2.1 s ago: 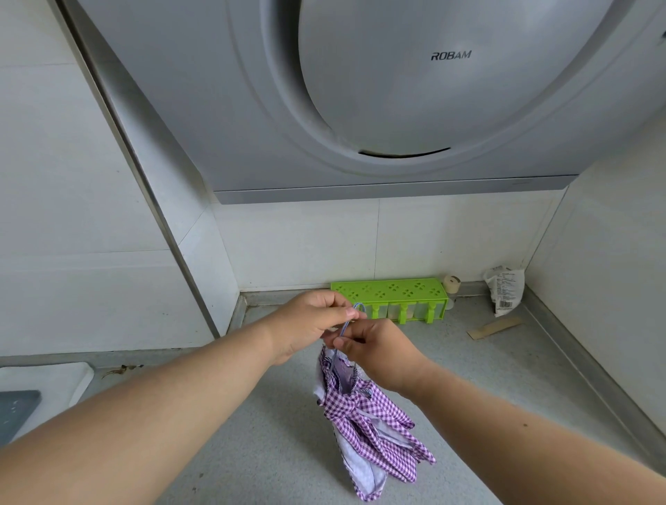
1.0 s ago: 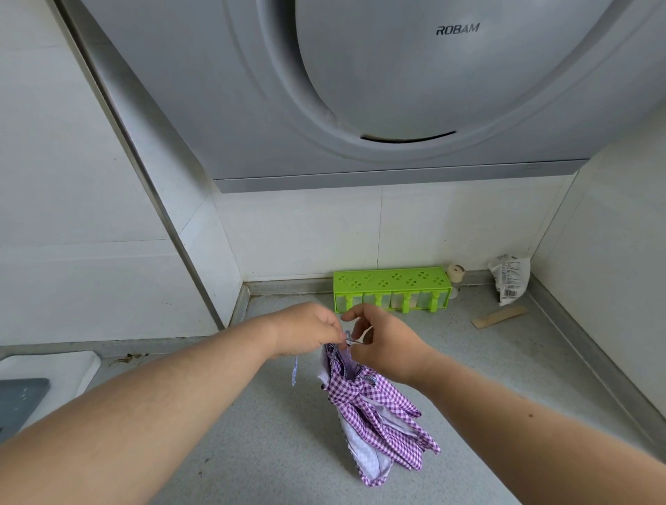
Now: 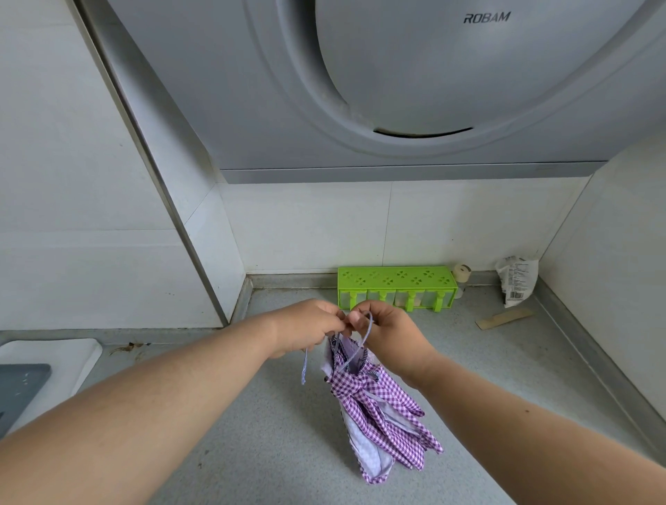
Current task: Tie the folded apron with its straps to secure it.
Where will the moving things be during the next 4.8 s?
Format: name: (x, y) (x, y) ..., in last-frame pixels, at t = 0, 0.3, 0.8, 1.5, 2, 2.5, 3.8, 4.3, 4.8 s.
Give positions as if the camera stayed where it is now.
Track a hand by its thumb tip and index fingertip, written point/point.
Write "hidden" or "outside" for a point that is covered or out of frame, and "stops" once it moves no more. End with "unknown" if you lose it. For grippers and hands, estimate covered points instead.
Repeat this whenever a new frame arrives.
left hand: (344, 328)/(347, 332) (339, 318)/(346, 326) (335, 303)/(346, 313) (331, 316)/(351, 311) (336, 319)/(351, 314) (341, 324)/(348, 318) (346, 326)/(345, 328) (345, 320)/(339, 323) (347, 321)/(335, 329)
right hand: (350, 312)/(348, 324) (359, 305)/(346, 317) (362, 304)/(351, 323) (368, 312)/(357, 321) (362, 310)/(355, 311) (355, 315)/(349, 312) (354, 313)/(353, 322) (356, 320)/(351, 311) (355, 316)/(346, 319)

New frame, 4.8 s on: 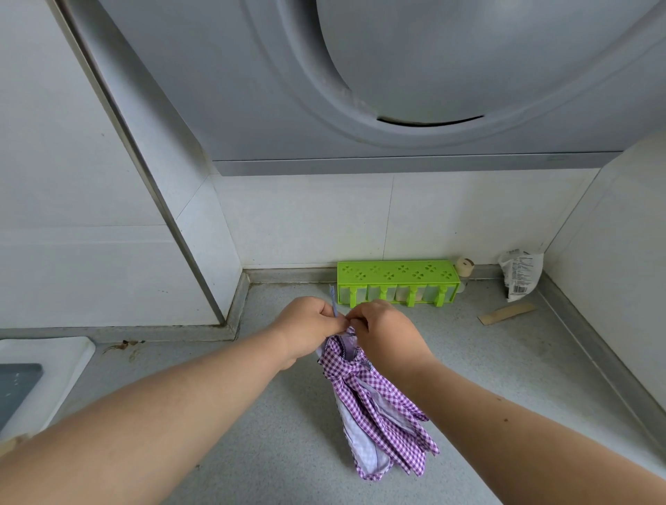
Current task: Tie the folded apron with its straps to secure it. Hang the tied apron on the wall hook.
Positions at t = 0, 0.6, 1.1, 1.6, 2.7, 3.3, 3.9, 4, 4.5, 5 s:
purple checkered apron: (374, 406) (375, 406) (376, 410) (374, 412) (387, 420) (334, 352) (366, 346) (360, 348) (259, 361) outside
left hand: (348, 322)/(335, 330) (348, 322)/(344, 339) (344, 317)/(342, 331) (322, 302)/(313, 315) (339, 290)/(331, 312) (363, 300)/(369, 295) (349, 242)/(342, 255) (348, 241)/(342, 253) (243, 192)/(237, 209) outside
right hand: (356, 316)/(347, 319) (366, 321)/(359, 323) (350, 311)/(357, 324) (352, 327)/(356, 338) (370, 324)/(355, 310) (376, 284)/(361, 263) (375, 252)/(369, 232) (365, 249)/(367, 228) (239, 206)/(238, 169) outside

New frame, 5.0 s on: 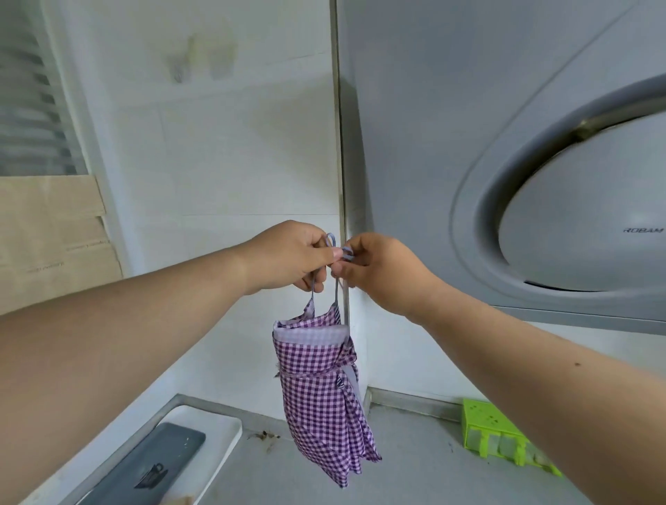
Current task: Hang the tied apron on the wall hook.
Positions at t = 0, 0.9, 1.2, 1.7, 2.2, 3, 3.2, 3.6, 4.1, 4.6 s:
purple checkered apron: (323, 390) (240, 259) (212, 229) (197, 181) (180, 182) (181, 190) (179, 189) (196, 192) (194, 195) (188, 197)
left hand: (338, 249)/(330, 267) (225, 137)/(227, 153) (196, 133)/(204, 146) (168, 96)/(176, 100) (155, 109)/(162, 112) (183, 150)/(180, 147) (167, 145)/(171, 148) (182, 169)/(194, 179) (194, 201)/(202, 211) (186, 199)/(195, 202)
right hand: (333, 261)/(344, 262) (223, 145)/(235, 156) (203, 115)/(209, 124) (179, 57)/(192, 69) (183, 65)/(182, 68) (186, 117)/(191, 110) (172, 115)/(191, 125) (179, 142)/(185, 156) (188, 186)/(200, 189) (189, 190)/(199, 196)

